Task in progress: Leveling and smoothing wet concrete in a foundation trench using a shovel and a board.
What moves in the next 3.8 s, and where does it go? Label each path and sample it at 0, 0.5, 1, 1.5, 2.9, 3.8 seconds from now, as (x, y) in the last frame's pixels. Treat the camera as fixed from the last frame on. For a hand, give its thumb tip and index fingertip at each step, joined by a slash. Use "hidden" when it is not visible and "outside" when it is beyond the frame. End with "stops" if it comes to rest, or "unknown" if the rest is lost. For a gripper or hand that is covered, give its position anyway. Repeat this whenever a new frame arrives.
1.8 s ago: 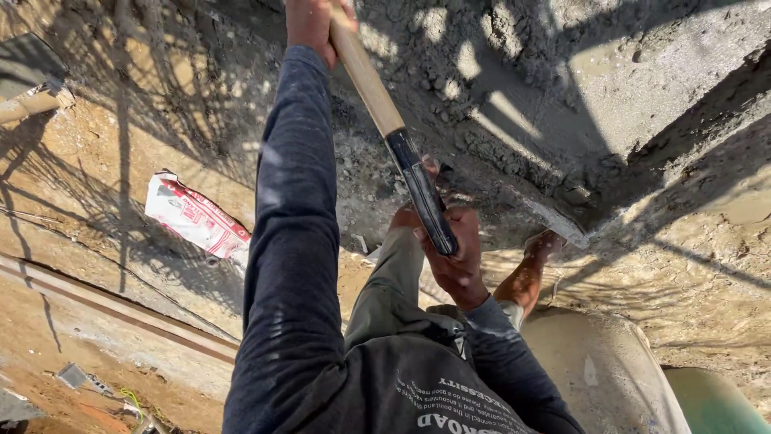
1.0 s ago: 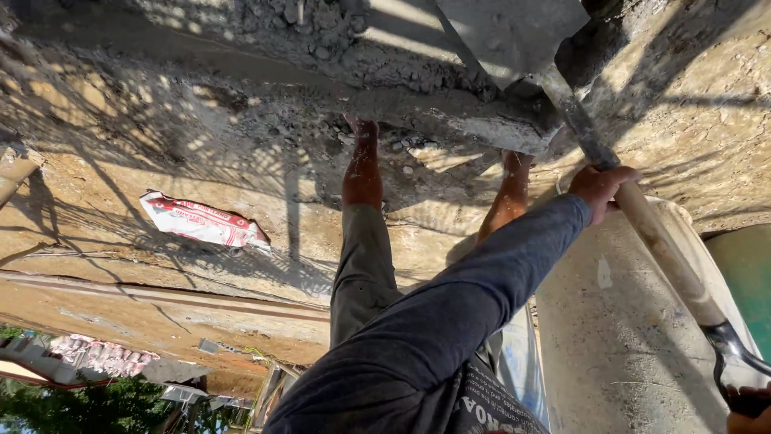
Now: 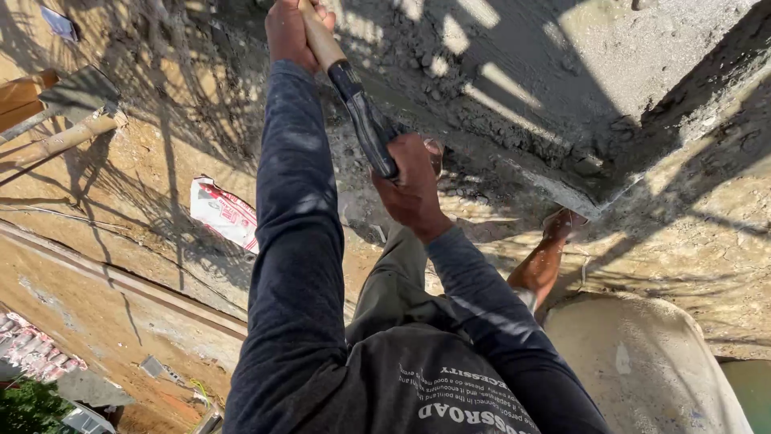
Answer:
wooden-shafted shovel with black D-grip: (313, 27) (576, 139) (591, 171) (452, 101) (599, 292) outside
left hand: outside (572, 112)/(569, 118) (587, 146)/(584, 154) (437, 65)/(431, 69) (597, 271)/(607, 285) (484, 267)/(480, 264)
right hand: (386, 169)/(396, 160) (754, 326)/outside unknown

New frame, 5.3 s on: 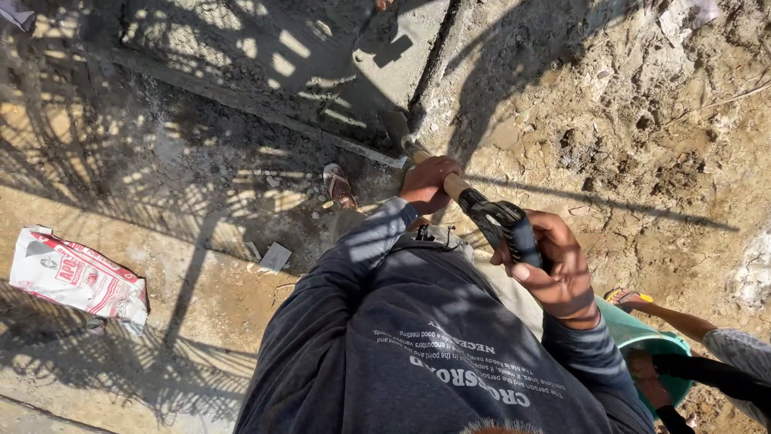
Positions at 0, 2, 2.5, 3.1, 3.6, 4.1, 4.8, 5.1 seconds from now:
wooden-shafted shovel with black D-grip: (448, 178) (503, 187) (479, 186) (433, 190) (407, 175) (438, 184) (352, 160) (327, 165)
left hand: (457, 187)/(458, 176) (490, 174)/(491, 192) (467, 166)/(468, 170) (422, 176)/(422, 183) (399, 160)/(401, 166) (427, 168)/(431, 175) (343, 154)/(343, 158) (318, 150)/(302, 158)

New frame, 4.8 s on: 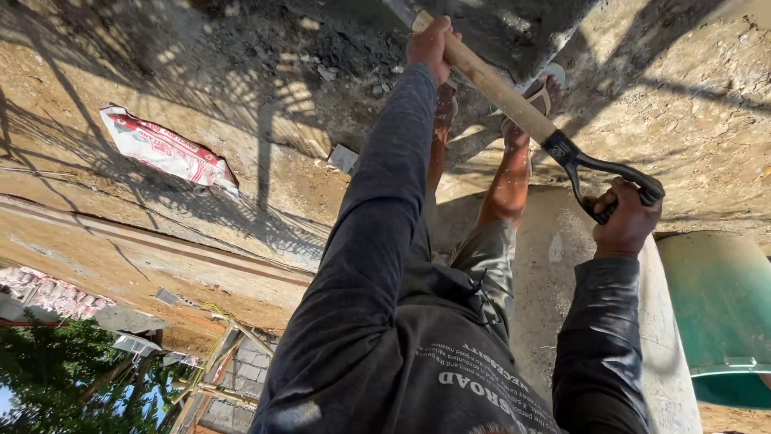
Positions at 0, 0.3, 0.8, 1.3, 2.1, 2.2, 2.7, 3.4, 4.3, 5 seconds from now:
wooden-shafted shovel with black D-grip: (460, 55) (419, 67) (453, 121) (564, 165) (351, 16) outside outside outside (404, 33) outside
left hand: (447, 23)/(446, 25) (407, 24)/(382, 31) (443, 88)/(441, 84) (570, 116)/(563, 121) outside outside outside outside outside outside
right hand: (628, 185)/(632, 183) (560, 182)/(560, 186) (632, 246)/(638, 230) (722, 329)/(732, 337) (496, 142)/(493, 148) (476, 136)/(472, 139) (184, 143)/(180, 133) (560, 149)/(564, 153) (554, 188)/(552, 194) (509, 109)/(512, 114)

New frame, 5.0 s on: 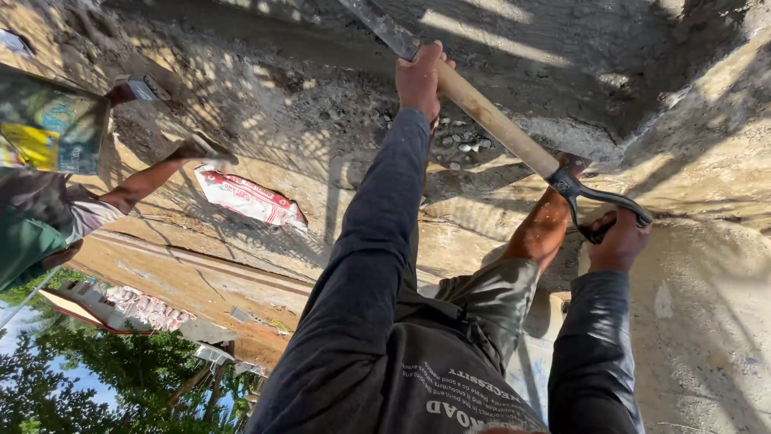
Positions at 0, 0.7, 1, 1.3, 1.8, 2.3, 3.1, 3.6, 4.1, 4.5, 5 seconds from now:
wooden-shafted shovel with black D-grip: (449, 82) (526, 143) (618, 166) (438, 81) (403, 95) (183, 74) (577, 151) (479, 85) (426, 89) (435, 117) outside
left hand: (433, 53)/(426, 49) (516, 109)/(518, 116) (602, 125)/(606, 130) (427, 54)/(429, 52) (383, 56)/(377, 57) (182, 12)/outside (559, 115)/(566, 121) (466, 53)/(462, 56) (416, 62)/(408, 60) (429, 82)/(425, 79) (63, 25)/(100, 12)
right hand: (626, 202)/(630, 206) (736, 308)/(734, 312) (754, 336)/(767, 330) (617, 197)/(633, 201) (599, 224)/(601, 226) (336, 278)/(343, 275) outside (646, 193)/(671, 186) (573, 167)/(594, 158) (589, 237)/(611, 230) (194, 351)/(215, 328)

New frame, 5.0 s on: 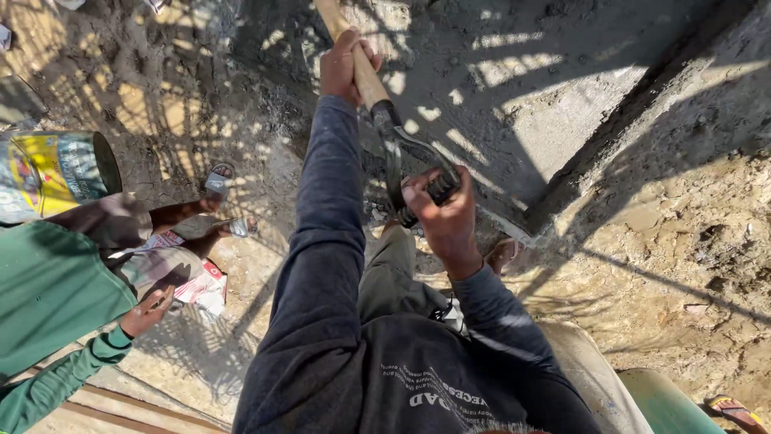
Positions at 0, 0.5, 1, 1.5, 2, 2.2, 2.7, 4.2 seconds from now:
wooden-shafted shovel with black D-grip: (354, 58) (442, 229) (543, 316) (591, 411) (568, 394) (593, 413) outside (655, 417)
left hand: (365, 47)/(371, 52) (435, 201)/(451, 193) (517, 263)/(524, 255) (495, 282)/(488, 266) (414, 292)/(416, 296) (424, 296)/(427, 295) (455, 313)/(450, 315) (459, 323)/(457, 332)
right hand: (426, 202)/(443, 191) outside outside outside outside outside outside outside

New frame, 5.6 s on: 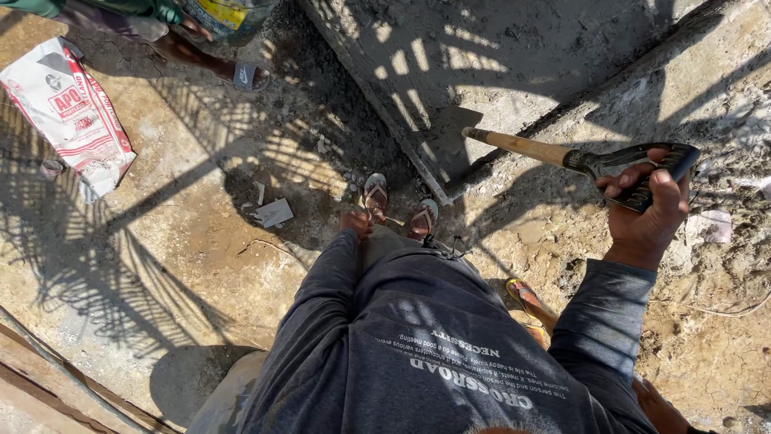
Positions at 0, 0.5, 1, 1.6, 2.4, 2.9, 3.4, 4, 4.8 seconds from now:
right hand: (658, 178)/(654, 163) (662, 180)/(658, 161) (667, 171)/(660, 155) (662, 164)/(657, 150) (670, 169)/(661, 153) (671, 168)/(661, 153) (667, 170)/(660, 151) (668, 168)/(660, 150) (680, 177)/(668, 160)

